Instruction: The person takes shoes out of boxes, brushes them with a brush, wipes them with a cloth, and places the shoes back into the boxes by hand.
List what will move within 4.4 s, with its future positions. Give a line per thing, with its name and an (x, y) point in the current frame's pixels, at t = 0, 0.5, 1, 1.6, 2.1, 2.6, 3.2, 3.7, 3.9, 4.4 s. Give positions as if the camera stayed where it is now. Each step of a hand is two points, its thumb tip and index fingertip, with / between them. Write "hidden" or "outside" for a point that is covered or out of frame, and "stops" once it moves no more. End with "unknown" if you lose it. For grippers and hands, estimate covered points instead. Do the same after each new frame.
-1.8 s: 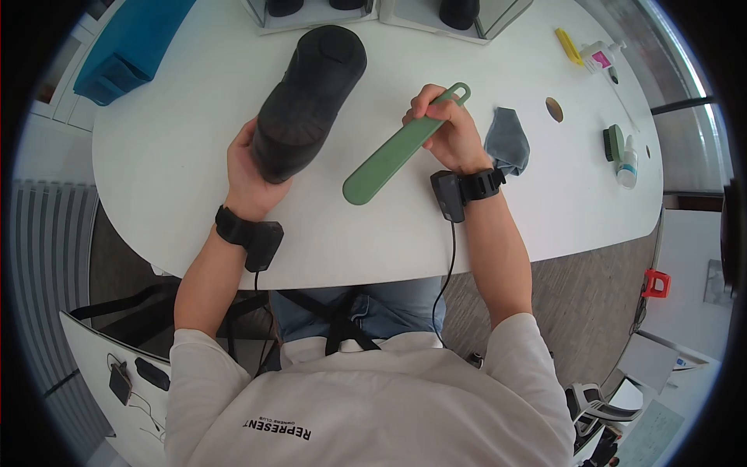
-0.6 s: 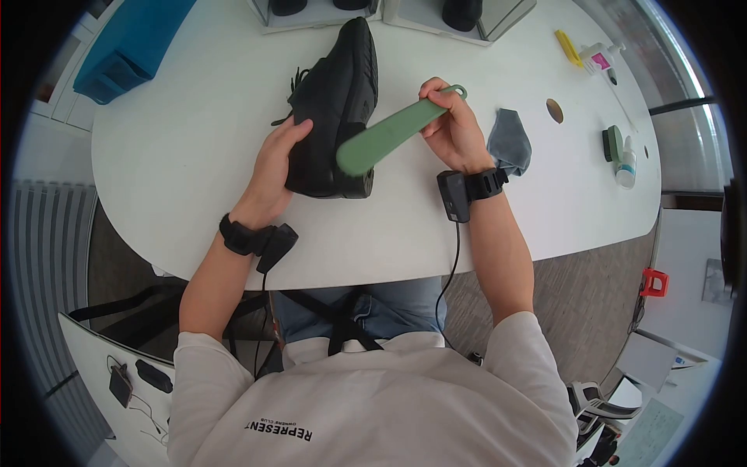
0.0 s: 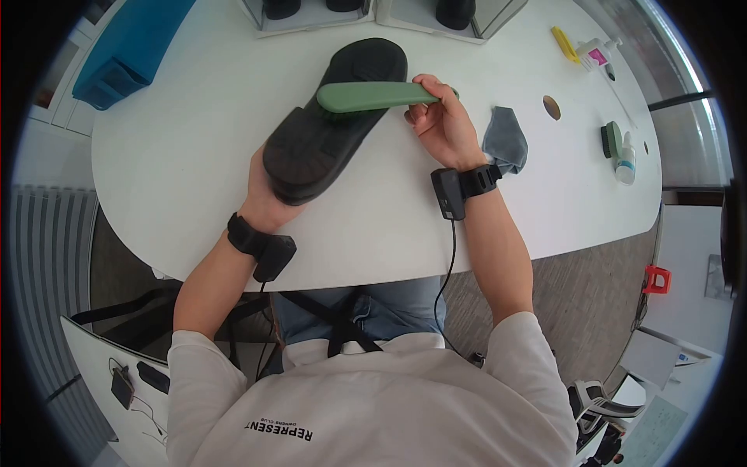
black leather shoe: (334, 121) (312, 110) (319, 112) (324, 115) stops
green long-handled brush: (383, 96) (367, 114) (396, 85) (417, 64) (404, 67) (408, 67) (393, 105) (387, 75) (391, 74) (398, 79)
right hand: (430, 80)/(417, 81) (422, 87)/(405, 88) (444, 73)/(431, 72) (459, 74)/(448, 73) (453, 70)/(442, 66) (455, 72)/(443, 69) (455, 89)/(434, 90) (435, 77)/(420, 74) (440, 76)/(426, 74) (457, 80)/(439, 75)

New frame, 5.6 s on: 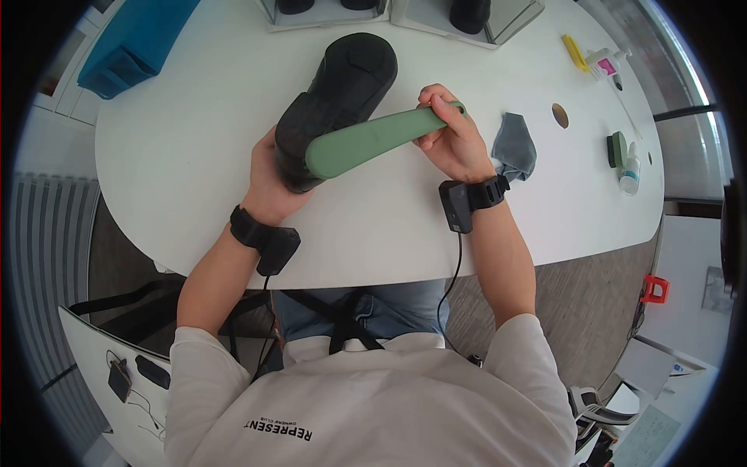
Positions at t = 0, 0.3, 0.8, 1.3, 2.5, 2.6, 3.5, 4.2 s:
black leather shoe: (335, 107) (335, 108) (337, 109) (341, 116) (340, 113) (342, 114) (341, 117) (345, 118)
green long-handled brush: (382, 138) (392, 126) (394, 130) (381, 90) (391, 77) (397, 74) (403, 91) (386, 84)
left hand: (286, 126)/(313, 112) (285, 127)/(313, 115) (288, 124)/(315, 113) (293, 121)/(324, 115) (292, 120)/(321, 113) (296, 120)/(326, 114) (291, 130)/(318, 118) (298, 124)/(328, 119)
right hand: (441, 96)/(421, 100) (442, 86)/(428, 89) (457, 92)/(438, 91) (442, 85)/(424, 82) (442, 81)/(426, 81) (451, 80)/(434, 77) (462, 80)/(443, 78) (443, 82)/(424, 82)

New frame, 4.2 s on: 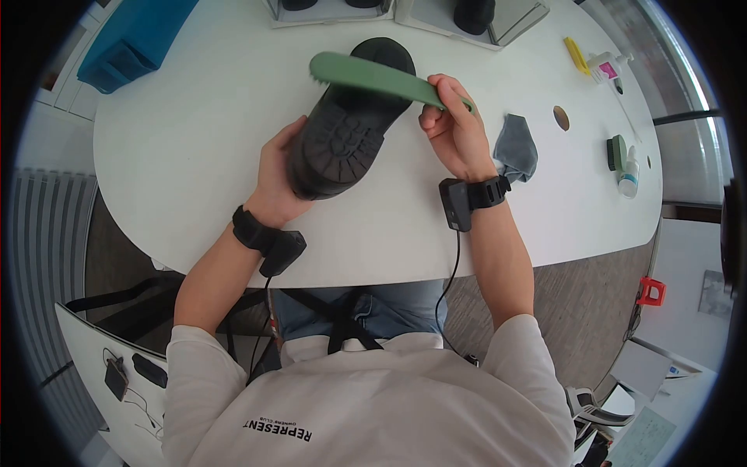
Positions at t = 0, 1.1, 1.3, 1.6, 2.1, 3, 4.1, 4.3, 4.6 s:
black leather shoe: (349, 117) (337, 112) (340, 113) (342, 112) (351, 116) (353, 118) (341, 111) (345, 107) (364, 110)
green long-handled brush: (391, 83) (413, 75) (411, 75) (409, 84) (419, 76) (447, 69) (440, 67) (437, 83) (441, 77)
left hand: (301, 122)/(331, 117) (288, 126)/(313, 113) (292, 125)/(318, 113) (292, 123)/(324, 113) (299, 123)/(331, 117) (305, 121)/(338, 118) (281, 132)/(309, 117) (287, 134)/(315, 119) (313, 121)/(346, 123)
right hand: (449, 82)/(429, 82) (464, 80)/(448, 78) (463, 78)/(446, 76) (464, 82)/(447, 80) (468, 78)/(454, 77) (487, 79)/(476, 75) (477, 80)/(464, 75) (481, 89)/(472, 86) (481, 85)/(473, 84)

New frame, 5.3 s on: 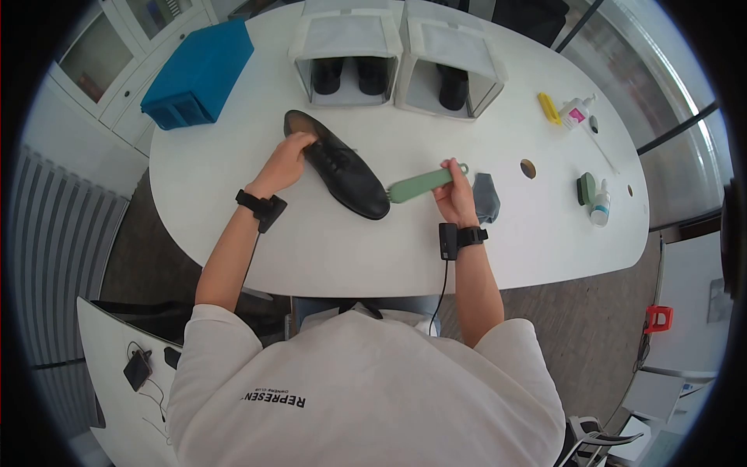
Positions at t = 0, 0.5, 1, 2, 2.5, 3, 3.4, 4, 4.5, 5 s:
black leather shoe: (338, 166) (347, 172) (347, 171) (346, 173) (337, 175) (338, 174) (369, 194) (367, 189) stops
green long-handled brush: (426, 182) (402, 174) (383, 184) (408, 171) (397, 203) (392, 205) (406, 183) (389, 213) (376, 247) (416, 178)
left hand: (298, 152)/(309, 139) (344, 157)/(338, 140) (334, 152)/(332, 135) (340, 160)/(337, 142) (312, 163)/(301, 145) (316, 164)/(313, 149) (370, 212)/(365, 160) (351, 199)/(354, 155) (348, 195)/(349, 154) (351, 192)/(349, 153)
right hand: (458, 160)/(448, 166) (433, 162)/(421, 163) (415, 172)/(404, 176) (439, 176)/(431, 175) (424, 185)/(416, 188) (424, 183)/(415, 187) (437, 175)/(427, 176) (420, 188)/(410, 193) (396, 220)/(392, 226) (448, 171)/(440, 172)

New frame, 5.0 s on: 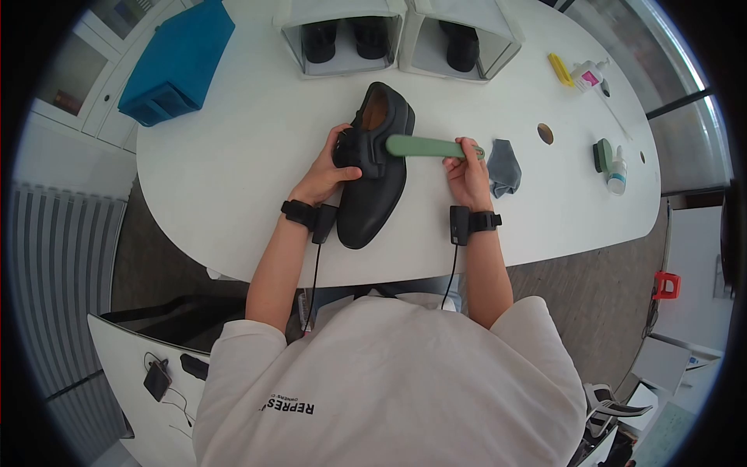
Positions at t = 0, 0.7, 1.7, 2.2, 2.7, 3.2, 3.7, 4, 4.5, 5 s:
black leather shoe: (373, 166) (368, 169) (368, 193) (368, 192) (370, 192) (369, 192) (369, 193) (370, 193) (374, 196) (379, 189)
green long-handled brush: (432, 148) (422, 139) (419, 153) (427, 125) (451, 148) (454, 144) (451, 156) (452, 142) (450, 141) (444, 133)
left hand: (362, 171)/(354, 126) (355, 169)/(345, 130) (350, 194)/(350, 157) (351, 195)/(353, 157) (350, 193)/(353, 157) (350, 193)/(354, 157) (349, 194)/(354, 158) (351, 193)/(355, 157) (357, 201)/(355, 162) (371, 220)/(355, 181)
right hand: (467, 140)/(458, 141) (464, 137)/(453, 138) (457, 141)/(447, 143) (460, 125)/(451, 127) (482, 154)/(475, 156) (488, 147)/(480, 151) (481, 150)/(473, 154) (485, 145)/(475, 147) (481, 146)/(474, 146) (473, 150)/(467, 149)

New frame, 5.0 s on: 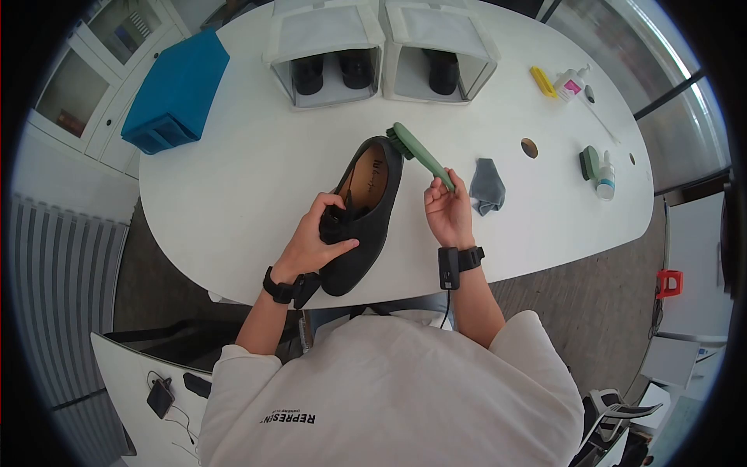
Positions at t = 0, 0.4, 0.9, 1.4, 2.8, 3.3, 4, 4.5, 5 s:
black leather shoe: (363, 215) (362, 208) (357, 202) (352, 216) (298, 195) (298, 201) (332, 207) (343, 225) (331, 236)
green long-handled brush: (425, 158) (435, 157) (435, 155) (443, 178) (426, 179) (419, 191) (410, 202) (417, 205) (387, 215)
left hand: (357, 244)/(341, 208) (350, 245)/(336, 219) (331, 244)/(330, 232) (312, 241)/(312, 234) (277, 206)/(276, 206) (344, 239)/(346, 208) (337, 223)/(333, 210) (332, 249)/(339, 227) (272, 231)/(320, 237)
right hand: (453, 172)/(447, 172) (473, 170)/(465, 169) (472, 165)/(466, 166) (482, 182)/(473, 183) (463, 196)/(452, 194) (454, 206)/(444, 204) (469, 200)/(450, 199) (467, 202)/(450, 202) (446, 207)/(429, 209)

